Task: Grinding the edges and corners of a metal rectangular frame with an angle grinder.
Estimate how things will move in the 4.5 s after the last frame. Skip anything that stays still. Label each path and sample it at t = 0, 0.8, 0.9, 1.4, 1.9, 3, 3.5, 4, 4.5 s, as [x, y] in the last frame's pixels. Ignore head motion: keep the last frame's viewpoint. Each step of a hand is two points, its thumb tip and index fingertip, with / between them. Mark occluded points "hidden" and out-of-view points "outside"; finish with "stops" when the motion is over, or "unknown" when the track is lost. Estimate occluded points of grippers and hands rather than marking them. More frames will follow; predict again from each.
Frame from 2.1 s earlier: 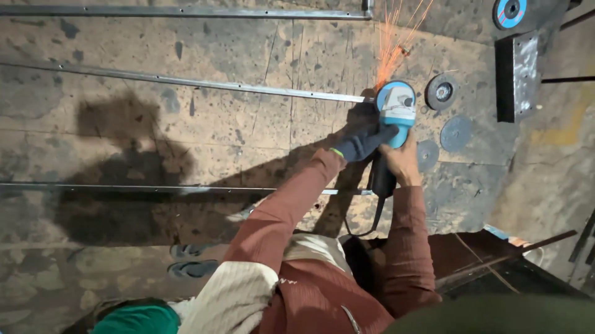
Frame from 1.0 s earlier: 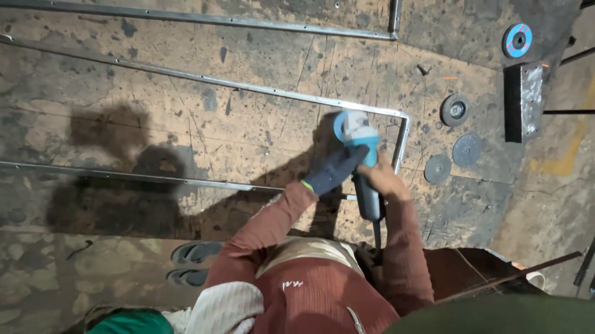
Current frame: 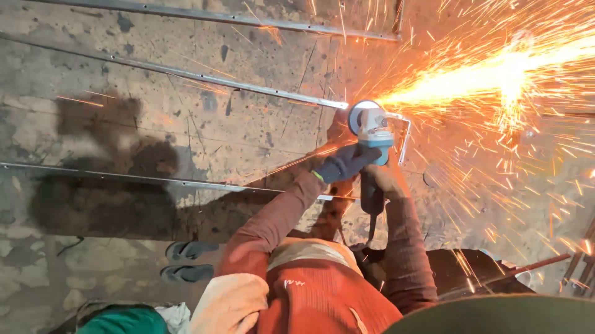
blue and black angle grinder: [374, 148] [373, 145] [373, 150] [382, 159] [378, 155] [379, 148] [377, 152] [376, 142] [377, 149]
left hand: [377, 155]/[377, 157] [376, 153]/[379, 154] [375, 155]/[379, 150] [382, 163]/[382, 143] [383, 152]/[382, 126] [382, 149]/[384, 144] [386, 152]/[377, 118] [382, 138]/[377, 113] [382, 146]/[377, 118]
right hand: [365, 165]/[373, 147] [365, 163]/[370, 151] [366, 164]/[368, 151] [372, 173]/[379, 160] [371, 166]/[379, 148] [371, 161]/[375, 145] [372, 162]/[377, 147] [371, 152]/[375, 137] [371, 156]/[374, 145]

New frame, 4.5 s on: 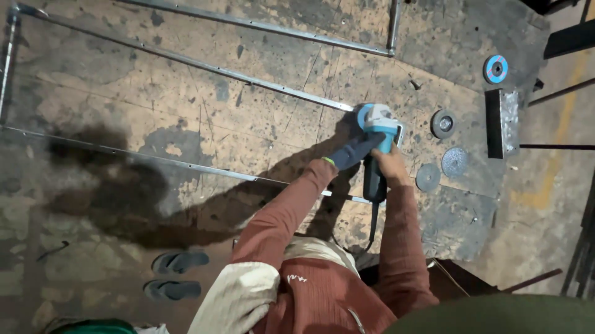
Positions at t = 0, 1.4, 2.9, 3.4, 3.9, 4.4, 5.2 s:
blue and black angle grinder: [379, 142] [369, 143] [355, 145] [355, 150] stops
left hand: [384, 139]/[379, 110] [372, 132]/[368, 111] [362, 149]/[356, 119] [356, 158]/[356, 157] [355, 157]/[355, 154] [356, 156]/[358, 152] [362, 155]/[355, 116]
right hand: [373, 149]/[376, 140] [357, 148]/[372, 133] [350, 159]/[359, 138] [342, 162]/[349, 145] [342, 162]/[352, 145] [344, 164]/[355, 144] [347, 161]/[356, 143]

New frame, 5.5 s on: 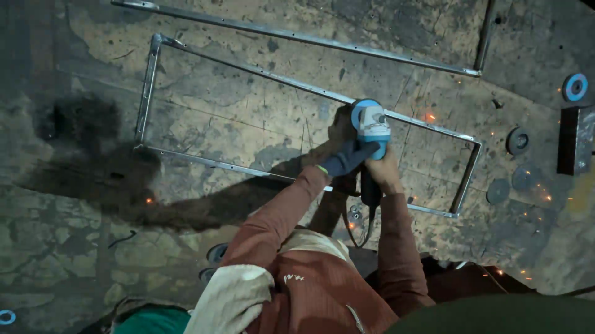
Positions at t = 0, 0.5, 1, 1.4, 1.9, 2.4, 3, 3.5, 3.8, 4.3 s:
blue and black angle grinder: [373, 145] [375, 142] [374, 143] [377, 141] [393, 141] [374, 123] [370, 111] [345, 104] [336, 112] [336, 114]
left hand: [377, 148]/[368, 117] [378, 143]/[381, 145] [379, 147]/[370, 119] [381, 144]/[382, 116] [398, 139]/[401, 119] [384, 127]/[371, 98] [370, 121]/[359, 95] [301, 133]/[297, 112] [317, 136]/[314, 118] [339, 123]/[339, 113]
right hand: [365, 155]/[371, 141] [368, 156]/[372, 139] [367, 154]/[375, 139] [366, 150]/[378, 135] [385, 149]/[393, 135] [365, 135]/[377, 118] [359, 126]/[377, 108] [339, 119]/[357, 98] [331, 127]/[341, 106] [331, 129]/[339, 109]

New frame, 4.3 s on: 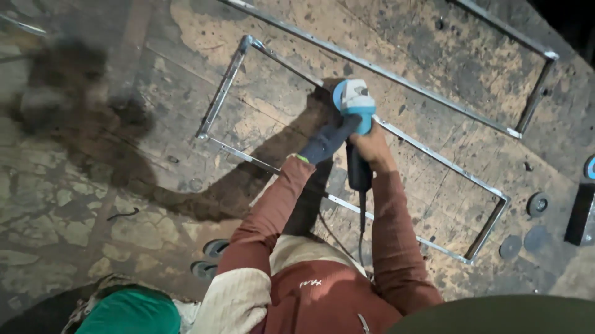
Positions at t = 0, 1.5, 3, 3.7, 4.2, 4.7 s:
blue and black angle grinder: [358, 122] [356, 129] [362, 138] [348, 125] [384, 168] [395, 221]
left hand: [361, 128]/[360, 121] [356, 131]/[356, 133] [364, 128]/[370, 119] [368, 126]/[369, 109] [383, 168]/[388, 154] [398, 222]/[398, 193]
right hand: [351, 135]/[360, 118] [347, 135]/[350, 124] [356, 150]/[353, 141] [342, 139]/[352, 123] [373, 177]/[383, 159] [384, 226]/[394, 215]

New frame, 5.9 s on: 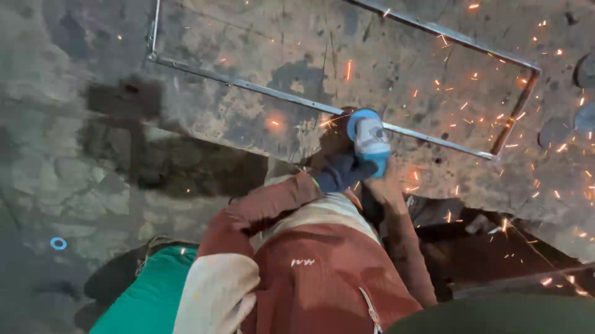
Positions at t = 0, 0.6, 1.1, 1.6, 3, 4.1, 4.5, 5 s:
right hand: [363, 172]/[374, 150] [356, 169]/[360, 151] [353, 169]/[359, 151] [352, 172]/[358, 155] [367, 168]/[372, 150] [363, 172]/[374, 157] [359, 169]/[367, 154] [360, 168]/[361, 154]

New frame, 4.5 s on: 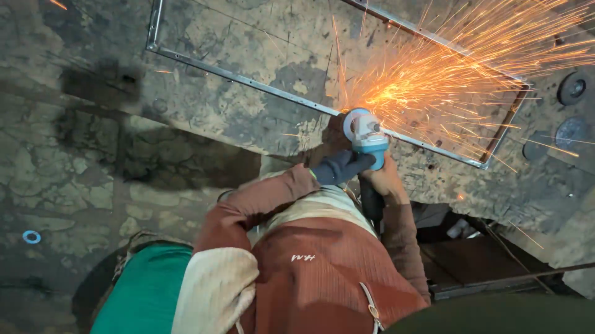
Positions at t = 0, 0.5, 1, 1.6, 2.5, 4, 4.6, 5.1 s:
blue and black angle grinder: [371, 155] [371, 157] [375, 157] [388, 151] [343, 116] [354, 148] [353, 149] [360, 153]
left hand: [371, 163]/[362, 169] [373, 162]/[372, 163] [376, 164]/[375, 167] [388, 150]/[393, 150] [364, 140]/[367, 131] [357, 158]/[356, 154] [354, 160]/[358, 154] [358, 164]/[362, 159]
right hand: [360, 170]/[368, 155] [361, 169]/[362, 155] [365, 172]/[373, 158] [382, 163]/[381, 151] [339, 134]/[358, 111] [344, 164]/[357, 138] [338, 173]/[347, 149] [345, 170]/[357, 150]

